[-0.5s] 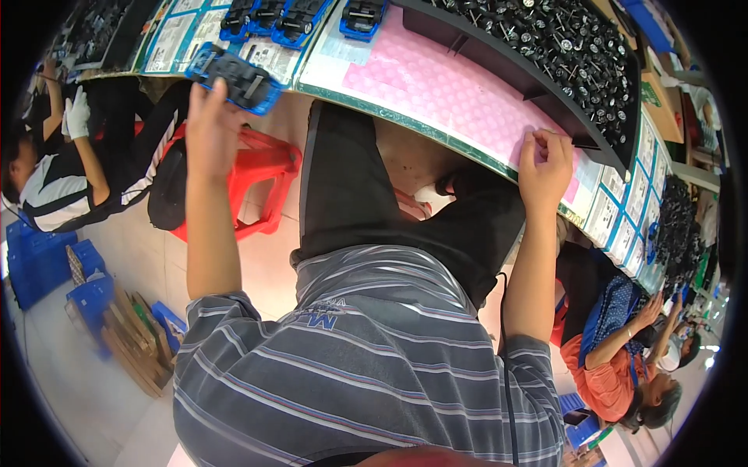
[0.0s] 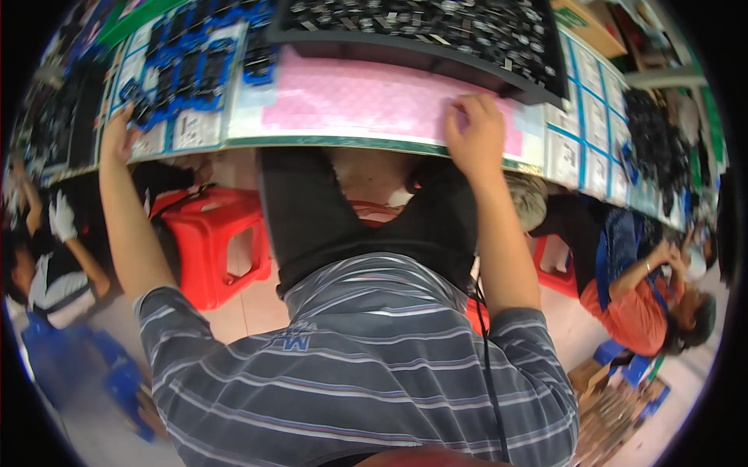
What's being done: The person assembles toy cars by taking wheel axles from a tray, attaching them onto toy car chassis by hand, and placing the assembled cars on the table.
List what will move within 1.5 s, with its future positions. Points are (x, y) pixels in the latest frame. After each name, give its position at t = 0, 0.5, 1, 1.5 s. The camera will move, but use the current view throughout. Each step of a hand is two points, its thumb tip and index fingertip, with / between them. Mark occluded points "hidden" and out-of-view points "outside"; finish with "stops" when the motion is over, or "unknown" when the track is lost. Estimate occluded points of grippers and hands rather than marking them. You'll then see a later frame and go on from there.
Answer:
left hand: (130, 106)/(133, 106) (144, 114)/(135, 119) (307, 190)/(306, 185) (313, 176)/(309, 175)
right hand: (453, 109)/(458, 106) (543, 65)/(549, 68) (549, 50)/(554, 43) (607, 169)/(621, 167)

